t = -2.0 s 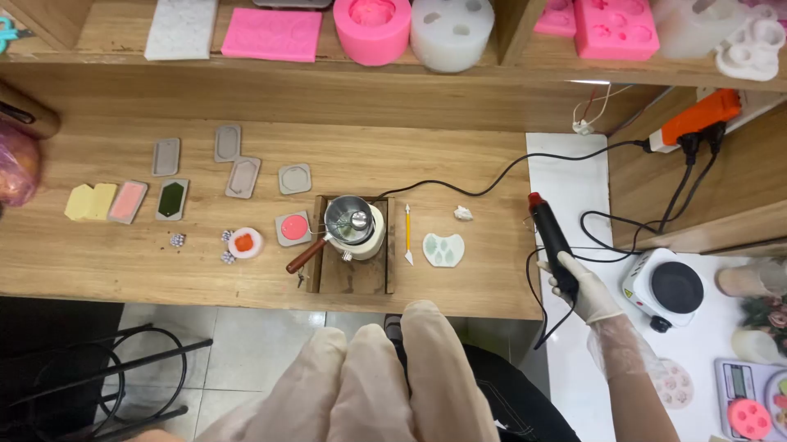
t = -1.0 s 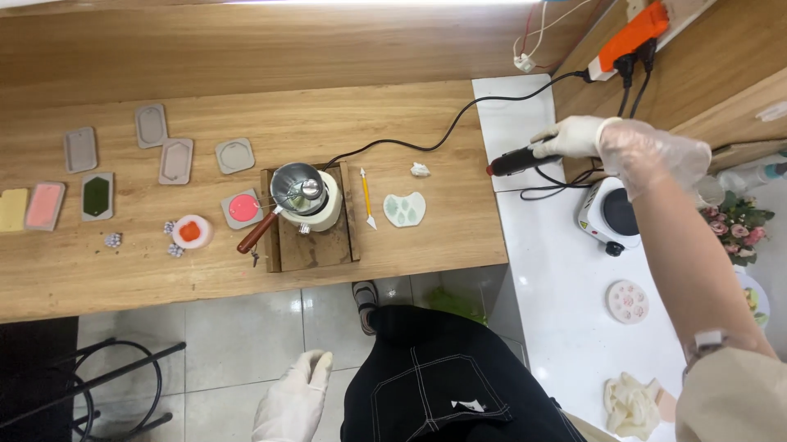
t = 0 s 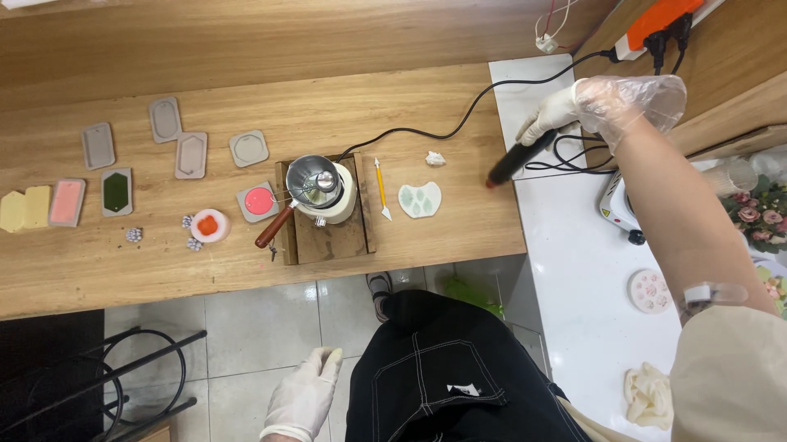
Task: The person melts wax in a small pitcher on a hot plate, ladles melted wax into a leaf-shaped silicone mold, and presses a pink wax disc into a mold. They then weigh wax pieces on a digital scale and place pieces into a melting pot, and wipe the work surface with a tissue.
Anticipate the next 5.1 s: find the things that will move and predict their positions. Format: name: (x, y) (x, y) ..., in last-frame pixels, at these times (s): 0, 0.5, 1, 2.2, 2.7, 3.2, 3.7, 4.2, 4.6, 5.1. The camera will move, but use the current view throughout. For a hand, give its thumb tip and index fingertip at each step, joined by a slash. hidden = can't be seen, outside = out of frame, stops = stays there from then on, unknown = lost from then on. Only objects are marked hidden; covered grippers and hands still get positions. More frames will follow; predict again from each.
black heat gun with red nozzle: (519, 156) (521, 172) (487, 166) (329, 200) (316, 205) (315, 201) (315, 194) (311, 199) (306, 197) (322, 183)
small steel pitcher with wooden handle: (312, 183) (312, 183) (312, 183) (290, 178) (311, 180) (298, 173) stops
small metal ladle spoon: (318, 184) (318, 184) (318, 184) (296, 179) (313, 181) (301, 174) stops
left hand: (337, 354)/(328, 355) (358, 347)/(351, 347) (297, 323)/(292, 315) (293, 234)/(311, 238) (314, 233)/(328, 245) (291, 236)/(306, 241) (310, 231)/(324, 235) stops
right hand: (521, 140)/(519, 134) (530, 164)/(525, 161) (508, 155)/(505, 149) (337, 225)/(344, 190) (322, 230)/(331, 195) (323, 224)/(329, 186) (320, 222)/(328, 184) (319, 222)/(326, 184) (317, 222)/(320, 183) (331, 209)/(337, 171)

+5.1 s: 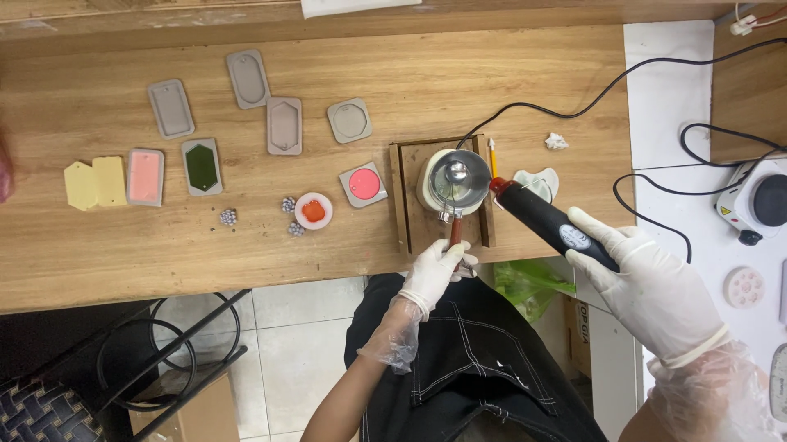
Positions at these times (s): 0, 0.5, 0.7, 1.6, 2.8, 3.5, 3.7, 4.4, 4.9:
black heat gun with red nozzle: (551, 223) (552, 228) (548, 235) (552, 231) (563, 210) (647, 187) (626, 172) (611, 166) (611, 166)
small steel pitcher with wooden handle: (460, 180) (460, 180) (461, 181) (455, 190) (454, 189) (455, 189) (449, 192) (456, 176) (456, 176)
small metal ladle spoon: (455, 177) (456, 177) (457, 178) (454, 191) (451, 188) (451, 186) (444, 190) (453, 179) (453, 179)
left hand: (461, 245)/(468, 246) (457, 245)/(466, 246) (455, 247)/(463, 248) (409, 237)/(406, 229) (404, 227)/(401, 220) (403, 232)/(398, 223) (392, 236)/(384, 229) (341, 284)/(335, 278) (368, 260)/(360, 250)
right hand: (570, 262)/(576, 212) (573, 267)/(573, 219) (573, 266)/(574, 219) (572, 261)/(570, 213) (610, 247)/(592, 198) (729, 204)/(658, 190) (684, 190)/(637, 178) (640, 186)/(656, 182) (505, 247)/(508, 234)

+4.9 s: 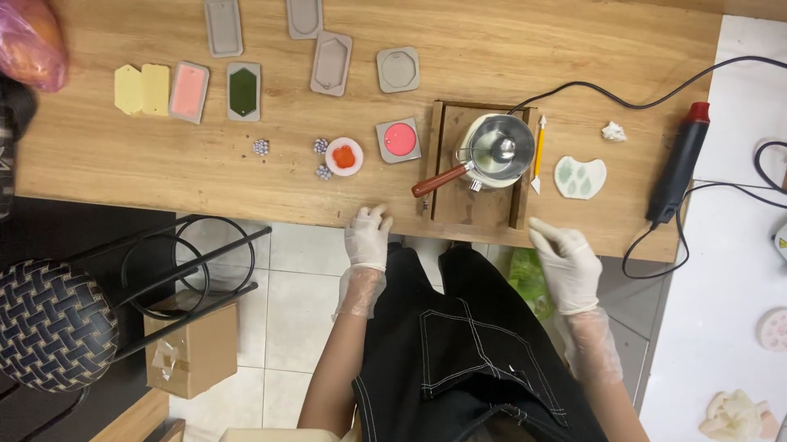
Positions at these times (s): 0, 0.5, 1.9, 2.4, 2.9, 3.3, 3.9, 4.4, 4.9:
left hand: (391, 219)/(385, 207) (391, 218)/(389, 213) (377, 241)/(375, 218) (374, 242)/(370, 221) (375, 240)/(369, 220) (363, 234)/(359, 221) (342, 241)/(341, 232) stops
right hand: (535, 231)/(542, 217) (478, 258)/(479, 242) (405, 207)/(420, 203) (431, 203)/(438, 201) (506, 159)/(511, 158) (490, 178)/(498, 172) (378, 232)/(385, 209) (377, 229)/(378, 218) (381, 231)/(375, 224)

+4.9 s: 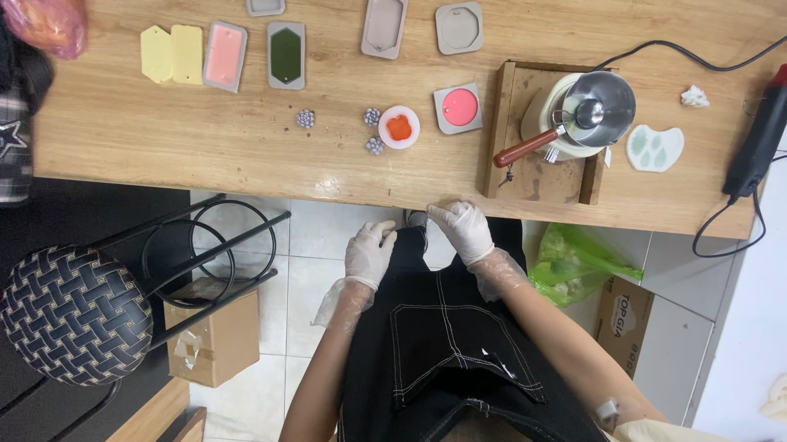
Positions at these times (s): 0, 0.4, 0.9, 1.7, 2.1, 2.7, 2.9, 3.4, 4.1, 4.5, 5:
left hand: (395, 234)/(392, 225) (391, 238)/(387, 227) (385, 241)/(381, 230) (385, 244)/(380, 233) (387, 244)/(383, 234) (386, 243)/(381, 234) (383, 241)/(379, 233) (385, 242)/(381, 234) (409, 218)/(414, 212) (414, 224)/(414, 218) (606, 158)/(612, 117)
right hand: (436, 218)/(431, 210) (444, 120)/(448, 119) (451, 120)/(463, 105) (442, 127)/(463, 108) (432, 157)/(439, 139) (418, 176)/(420, 174) (419, 195)/(418, 199) (446, 229)/(435, 229) (536, 249)/(522, 241) (547, 244)/(531, 237) (606, 262)/(586, 248)

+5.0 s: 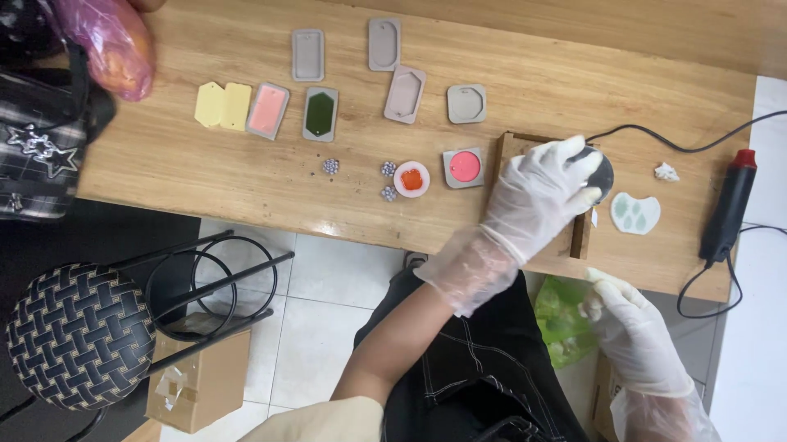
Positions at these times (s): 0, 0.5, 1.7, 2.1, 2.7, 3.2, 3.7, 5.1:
small steel pitcher with wooden handle: (594, 174) (594, 174) (710, 216) (725, 243) (707, 224) (716, 217) (705, 212) (666, 221)
small metal ladle spoon: (565, 172) (565, 172) hidden hidden (666, 220) (687, 211) (656, 205) (645, 191)
left hand: (593, 194)/(595, 161) (532, 197)/(518, 168) (647, 259)/(647, 279) (680, 277)/(676, 295) (687, 273)/(663, 266) (703, 272)/(679, 265) (696, 261)/(674, 256) (664, 268)/(654, 266)
right hand: (601, 290)/(583, 279) (649, 292)/(628, 275) (715, 270)/(718, 254) (738, 238)/(740, 224) (756, 211)/(747, 205) (776, 198)/(762, 194) (767, 186)/(749, 188) (730, 176)/(714, 179)

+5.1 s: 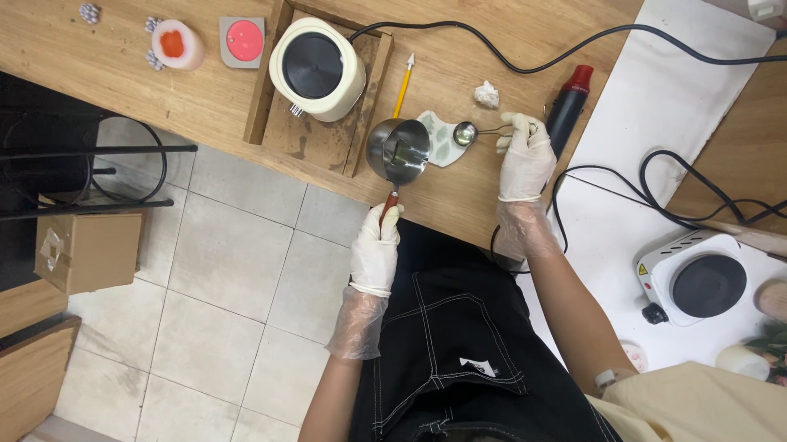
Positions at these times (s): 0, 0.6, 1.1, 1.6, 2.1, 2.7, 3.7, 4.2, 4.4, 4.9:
small steel pitcher with wooden handle: (398, 151) (395, 163) (392, 167) (391, 167) (391, 169) (389, 173) stops
left hand: (397, 211)/(402, 209) (395, 221)/(401, 219) (394, 226)/(399, 223) (392, 227)/(398, 224) (392, 228)/(399, 226) (391, 230)/(396, 227) stops
right hand: (519, 118)/(505, 119) (514, 123)/(502, 122) (524, 119)/(513, 120) (541, 107)/(529, 109) (524, 117)/(512, 119) (516, 122)/(506, 119) (515, 122)/(506, 117) (510, 124)/(503, 119) (508, 125)/(502, 121) (495, 132)/(497, 129)

